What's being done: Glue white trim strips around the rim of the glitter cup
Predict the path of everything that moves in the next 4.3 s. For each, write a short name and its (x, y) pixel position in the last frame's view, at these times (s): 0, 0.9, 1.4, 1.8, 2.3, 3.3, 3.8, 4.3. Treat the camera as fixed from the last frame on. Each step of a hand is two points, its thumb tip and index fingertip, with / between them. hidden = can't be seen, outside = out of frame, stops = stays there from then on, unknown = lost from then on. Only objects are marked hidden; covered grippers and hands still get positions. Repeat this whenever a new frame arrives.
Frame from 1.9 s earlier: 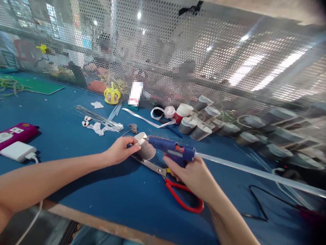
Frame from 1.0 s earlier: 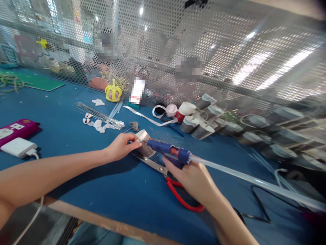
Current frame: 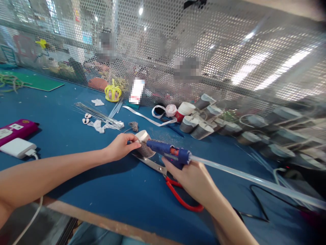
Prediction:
blue hot glue gun: (170, 152) (174, 150) (181, 146) (175, 148) (174, 150) (173, 151) (175, 149) (177, 144)
right hand: (168, 156)/(166, 162) (173, 154)/(169, 159) (177, 151)/(174, 159) (173, 153)/(171, 160) (170, 154)/(170, 162) (170, 156)/(167, 162) (171, 155)/(169, 161) (171, 150)/(177, 161)

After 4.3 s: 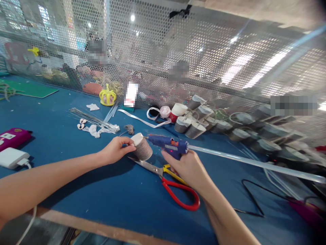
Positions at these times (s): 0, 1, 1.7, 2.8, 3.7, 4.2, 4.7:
glitter cup with white rim: (142, 147) (140, 145) (142, 151) (145, 157) (149, 161) (148, 161) (153, 168)
left hand: (135, 147)/(133, 151) (136, 146)/(135, 150) (138, 148)/(137, 151) (141, 153)/(142, 153) (141, 158)/(141, 159) (142, 162)/(140, 158) (125, 124)/(127, 126)
right hand: (164, 151)/(170, 161) (170, 142)/(176, 151) (137, 136)/(136, 140) (162, 140)/(159, 140) (155, 142)/(155, 147) (156, 142)/(156, 149) (157, 145)/(157, 153)

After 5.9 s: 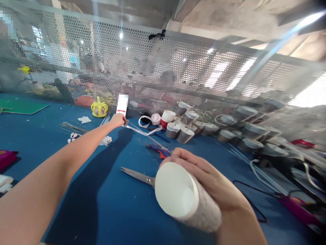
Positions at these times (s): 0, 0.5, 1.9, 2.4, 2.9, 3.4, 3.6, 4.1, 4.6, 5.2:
glitter cup with white rim: (187, 197) (179, 199) (151, 194) stops
gray trim cord bundle: (125, 122) (135, 114) (133, 128) stops
bundle of thin metal wires: (76, 129) (76, 129) (85, 136) (85, 134) (87, 133) (84, 133) (85, 133) (85, 132) (85, 129) (90, 127)
left hand: (126, 122)/(125, 122) (132, 120)/(130, 119) (96, 137)/(98, 139) (98, 138)/(99, 137) (100, 141)/(100, 141) (99, 140)/(99, 141) (99, 139)/(99, 142) (95, 138)/(99, 138) (94, 133)/(97, 136) (103, 132)/(108, 131)
right hand: (174, 157)/(173, 164) (165, 161)/(165, 168) (142, 164)/(145, 172) (141, 165)/(145, 172) (142, 164)/(146, 172) stops

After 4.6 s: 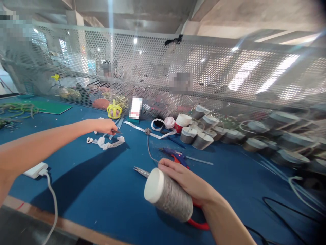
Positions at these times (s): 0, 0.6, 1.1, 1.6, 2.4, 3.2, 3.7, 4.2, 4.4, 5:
glitter cup with white rim: (168, 195) (168, 195) (167, 195) (168, 195) (165, 196) (165, 197) (165, 196) (167, 197) (167, 196) (165, 170)
cluster of small white rolls: (90, 140) (90, 140) (90, 140) (90, 140) (90, 140) (79, 147) stops
left hand: (111, 134)/(112, 136) (118, 133)/(123, 132) (104, 130)/(99, 133) (103, 126)/(99, 128) (106, 125)/(104, 125) (82, 142)/(93, 137) (101, 134)/(104, 136) (111, 128)/(114, 130) (110, 128)/(113, 129) (167, 171)/(162, 165)
right hand: (158, 165)/(162, 173) (159, 165)/(161, 172) (157, 165)/(160, 173) (158, 164)/(161, 172) (156, 166)/(158, 174) (155, 167)/(158, 175) (156, 167)/(159, 175) (157, 166)/(160, 174) (158, 165)/(161, 173) (171, 152)/(172, 158)

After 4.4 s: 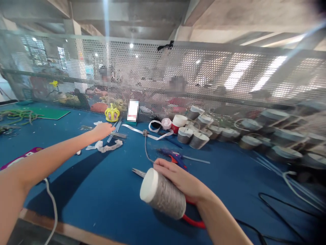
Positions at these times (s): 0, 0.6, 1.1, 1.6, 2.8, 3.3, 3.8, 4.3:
glitter cup with white rim: (162, 194) (160, 169) (156, 171) (155, 169) (165, 172) (151, 158) (150, 160) (150, 161)
blue hot glue gun: (172, 155) (172, 155) (172, 155) (172, 155) (171, 154) (181, 155) (171, 161) (170, 163)
left hand: (108, 131)/(111, 132) (161, 170)/(157, 165) (155, 171)/(152, 172) (156, 172)/(154, 170) (157, 172)/(156, 178) (147, 160)/(145, 165) stops
right hand: (153, 165)/(156, 173) (166, 152)/(167, 157) (161, 156)/(159, 155) (161, 155)/(159, 158) (179, 164)/(179, 160) (173, 164)/(174, 168) (169, 169)/(177, 178) (168, 171)/(178, 181)

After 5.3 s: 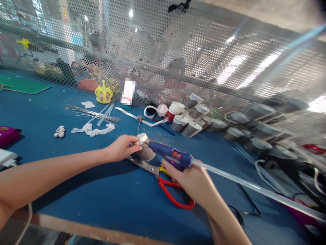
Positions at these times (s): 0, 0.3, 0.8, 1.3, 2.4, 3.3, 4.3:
right hand: (165, 160)/(173, 170) (165, 160)/(174, 171) (169, 157)/(174, 166) (167, 157)/(174, 167) (167, 157)/(173, 167) (163, 161)/(164, 169) (168, 159)/(174, 168)

